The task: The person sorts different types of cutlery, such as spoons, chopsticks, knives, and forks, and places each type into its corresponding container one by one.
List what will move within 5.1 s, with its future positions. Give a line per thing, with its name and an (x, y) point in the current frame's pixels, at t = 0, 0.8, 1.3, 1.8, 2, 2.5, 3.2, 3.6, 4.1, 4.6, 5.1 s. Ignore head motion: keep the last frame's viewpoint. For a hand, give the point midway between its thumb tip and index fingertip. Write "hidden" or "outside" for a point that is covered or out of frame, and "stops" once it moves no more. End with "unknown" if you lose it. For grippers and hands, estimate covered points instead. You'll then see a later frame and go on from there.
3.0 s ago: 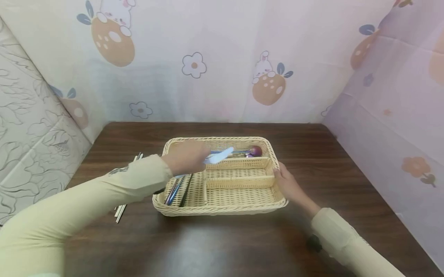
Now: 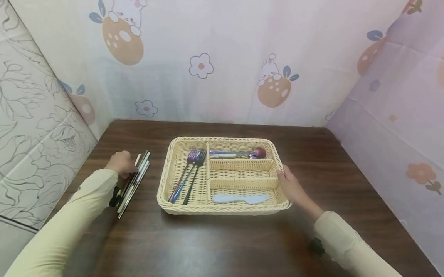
pale wooden chopstick: (130, 176) (172, 144) (236, 149) hidden hidden hidden hidden hidden hidden hidden hidden
silver metal chopstick: hidden hidden hidden hidden hidden hidden (135, 174) (134, 175) (131, 173) (164, 149) (227, 158)
left hand: (138, 169) (180, 146) (244, 156) (256, 167) (257, 170) (253, 170) (140, 165) (137, 171) (138, 168) (166, 151) (230, 155)

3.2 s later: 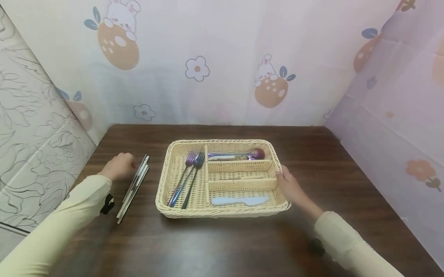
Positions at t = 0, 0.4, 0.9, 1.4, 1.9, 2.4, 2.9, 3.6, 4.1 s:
silver metal chopstick: (134, 180) (133, 181) (130, 179) (162, 154) (226, 162) (232, 166) (237, 173) (236, 177) (236, 177)
left hand: (138, 171) (136, 177) (137, 174) (164, 157) (228, 158) (248, 170) (247, 173) (185, 156) (138, 173)

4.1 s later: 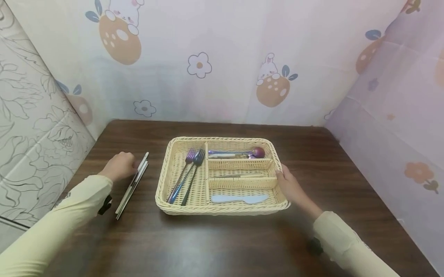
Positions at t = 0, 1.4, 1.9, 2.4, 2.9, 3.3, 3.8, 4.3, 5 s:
white chopstick: (135, 182) (183, 141) (232, 157) (241, 171) (241, 175) (245, 175) (245, 175) hidden hidden
left hand: (138, 170) (186, 144) (234, 157) (250, 170) (253, 173) (242, 163) (149, 160) (136, 176) (135, 176)

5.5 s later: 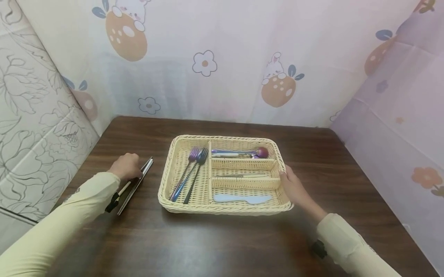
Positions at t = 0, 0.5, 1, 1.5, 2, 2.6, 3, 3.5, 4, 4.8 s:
pale wooden chopstick: (132, 181) (154, 156) (224, 158) (243, 164) (244, 172) hidden hidden hidden hidden hidden
white chopstick: hidden (142, 182) (142, 182) (142, 182) (142, 182) (142, 182) (142, 182) (133, 187) (131, 181) (219, 155)
left hand: (142, 173) (168, 153) (234, 160) (259, 168) (260, 171) (244, 158) (164, 160) (140, 178) (143, 173) (225, 154)

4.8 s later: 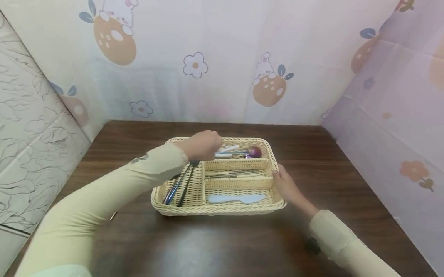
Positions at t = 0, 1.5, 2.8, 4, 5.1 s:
white chopstick: (210, 154) (237, 174) hidden hidden hidden
silver metal chopstick: (127, 195) (127, 195) (131, 188) (230, 162) hidden
left hand: (218, 153) (238, 169) (139, 180) (246, 163) unknown

